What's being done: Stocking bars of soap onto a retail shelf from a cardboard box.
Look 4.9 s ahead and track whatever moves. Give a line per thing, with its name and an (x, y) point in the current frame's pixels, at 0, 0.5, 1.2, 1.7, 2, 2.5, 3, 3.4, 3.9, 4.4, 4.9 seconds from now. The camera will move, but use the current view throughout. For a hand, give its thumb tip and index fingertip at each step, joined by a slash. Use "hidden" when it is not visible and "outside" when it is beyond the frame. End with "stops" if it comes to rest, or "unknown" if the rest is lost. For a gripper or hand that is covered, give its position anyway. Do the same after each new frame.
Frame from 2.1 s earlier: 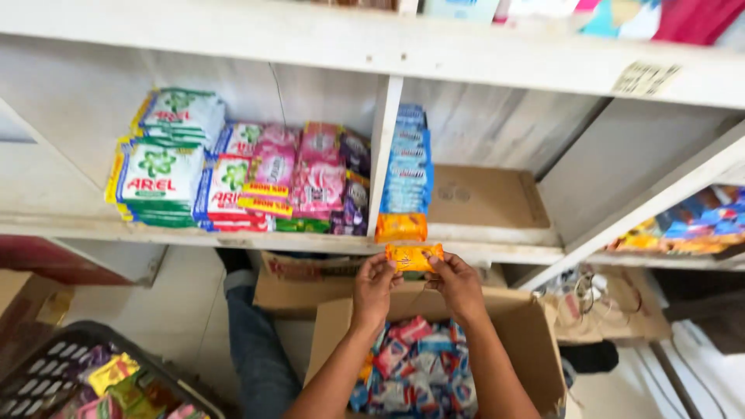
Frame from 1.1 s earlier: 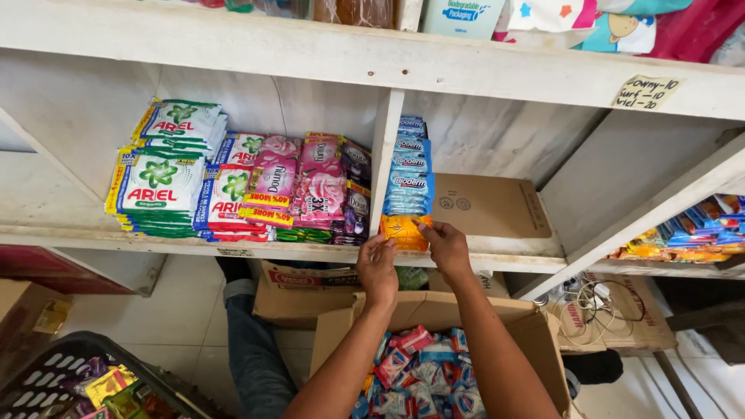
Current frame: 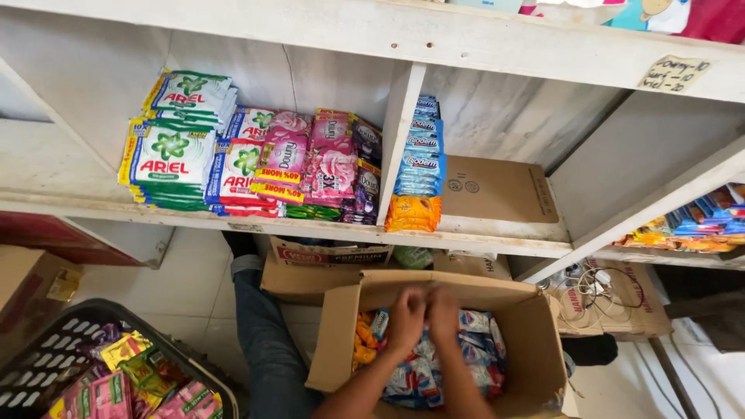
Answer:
orange wrapped soap bar: hidden hidden hidden (387, 304) (405, 306) (434, 324) (429, 322) (427, 321) (431, 318) (427, 311) (424, 284)
left hand: (422, 298)/(419, 294) (401, 347)/(398, 344) (381, 323)/(371, 320) (388, 302)/(386, 310) (413, 306)/(405, 312) (419, 313)/(427, 323) (414, 310)/(421, 323) (407, 309)/(411, 323) (413, 309)/(421, 320) (410, 307)/(416, 316) (407, 290)/(408, 294)
right hand: (429, 297)/(430, 298) (399, 351)/(396, 347) (395, 333)/(397, 330) (395, 308)/(393, 301) (415, 318)/(413, 313) (448, 311)/(441, 323) (445, 310)/(438, 322) (444, 306)/(440, 317) (453, 305)/(453, 317) (439, 308)/(433, 307) (446, 283)/(441, 284)

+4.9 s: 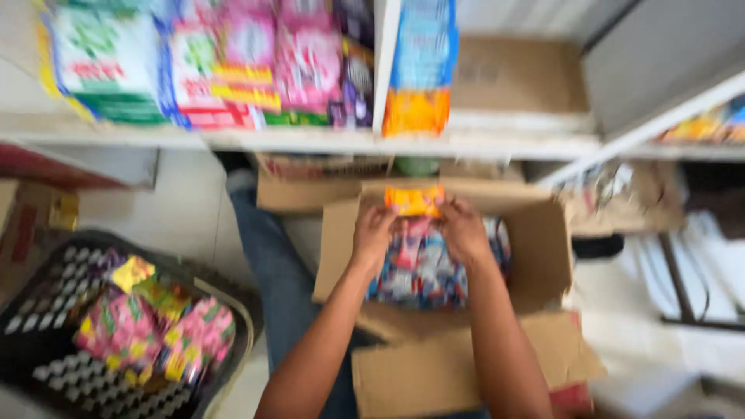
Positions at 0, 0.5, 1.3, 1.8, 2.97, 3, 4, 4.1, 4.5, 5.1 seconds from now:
orange wrapped soap bar: (414, 201) (435, 127) (435, 95) stops
orange wrapped soap bar: hidden hidden hidden hidden hidden hidden hidden hidden (376, 246) (402, 238)
left hand: (394, 209)/(395, 212) (405, 130)/(408, 132) (403, 109)/(404, 104) (406, 109)/(403, 106) (393, 128)/(393, 130) (392, 134)/(394, 137) (414, 208)/(411, 203) (401, 217)/(399, 215) (371, 243)/(361, 238) (401, 242)/(393, 239)
right hand: (441, 200)/(434, 201) (470, 120)/(462, 128) (465, 89)/(462, 97) (465, 88)/(462, 95) (489, 116)/(480, 122) (491, 124)/(482, 131) (411, 221)/(411, 218) (412, 219)/(406, 221) (392, 248)/(388, 242) (409, 234)/(410, 234)

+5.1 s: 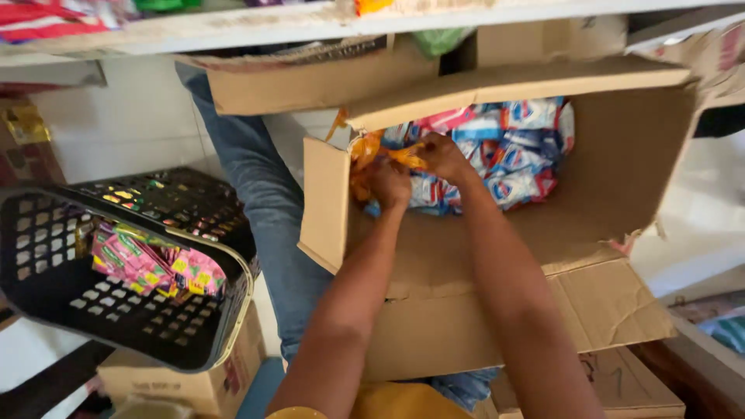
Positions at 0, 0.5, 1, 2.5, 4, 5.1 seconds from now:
orange wrapped soap bar: (405, 156) (458, 222) (444, 207) (440, 201) outside outside
left hand: (404, 161)/(394, 156) (465, 212)/(462, 202) (437, 179)/(435, 186) (410, 170)/(431, 177) outside outside
right hand: (414, 152)/(416, 150) (452, 187)/(457, 185) (464, 198)/(455, 200) (480, 155)/(483, 182) outside outside

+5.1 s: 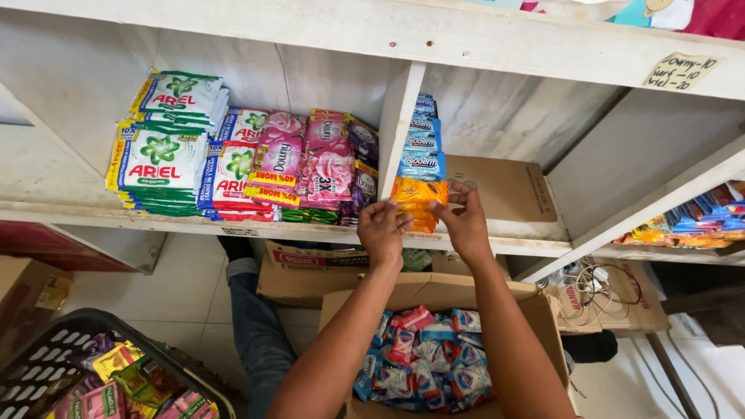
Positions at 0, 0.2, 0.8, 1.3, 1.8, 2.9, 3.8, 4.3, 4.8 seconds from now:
left hand: (392, 201)/(386, 203) (392, 201)/(386, 203) (389, 217)/(388, 219) (398, 366)/(395, 363) (405, 363)/(404, 343) (405, 366)/(399, 356) (384, 345)/(380, 347) (360, 322)/(349, 312) (373, 325)/(366, 318)
right hand: (436, 202)/(450, 187) (434, 206)/(448, 188) (453, 211)/(469, 196) (393, 350)/(393, 351) (393, 346)/(394, 349) (395, 347)/(396, 350) (386, 349)/(386, 349) (367, 344)/(368, 345) (373, 338)/(371, 337)

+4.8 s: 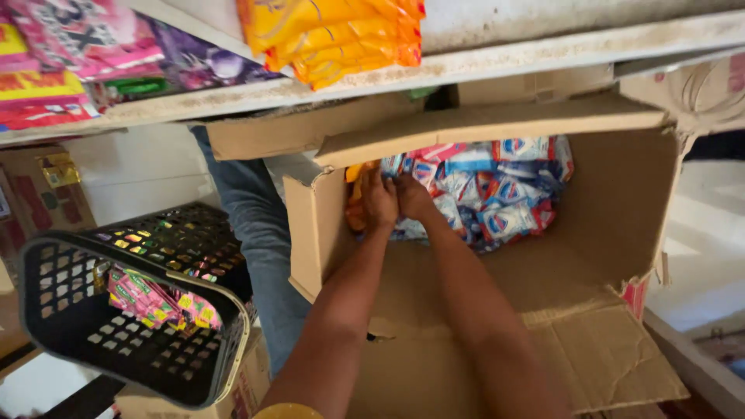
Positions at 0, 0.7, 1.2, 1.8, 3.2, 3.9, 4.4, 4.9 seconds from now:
blue Bioderm soap bar: hidden (420, 184) (444, 240) (436, 310) outside outside outside outside
left hand: (389, 177)/(380, 169) (418, 186)/(410, 178) (408, 199)/(417, 203) (388, 235)/(408, 233) outside outside outside outside
right hand: (394, 187)/(393, 184) (431, 158)/(433, 160) (469, 194)/(458, 192) (483, 228)/(471, 219) outside outside outside outside

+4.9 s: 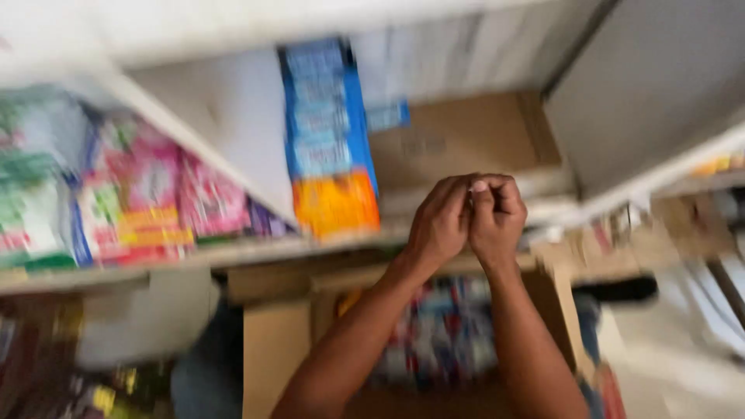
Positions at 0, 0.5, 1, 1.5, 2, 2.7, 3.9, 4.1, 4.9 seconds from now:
blue Bioderm soap bar: hidden hidden hidden hidden (397, 330) (404, 305) (423, 240) (429, 194) (392, 96)
left hand: (465, 199)/(476, 175) (397, 279)/(399, 279) (374, 308)/(366, 305) (370, 317)/(366, 313) (388, 308)/(400, 322) (384, 289)/(396, 306) (405, 248)/(412, 243) (414, 204)/(422, 198) (407, 143)/(377, 125)
right hand: (482, 183)/(478, 184) (394, 278)/(396, 277) (398, 329)/(400, 327) (401, 318)/(399, 313) (402, 318)/(403, 316) (412, 279)/(419, 284) (448, 243)/(445, 234) (457, 190)/(450, 184) (409, 94)/(406, 95)

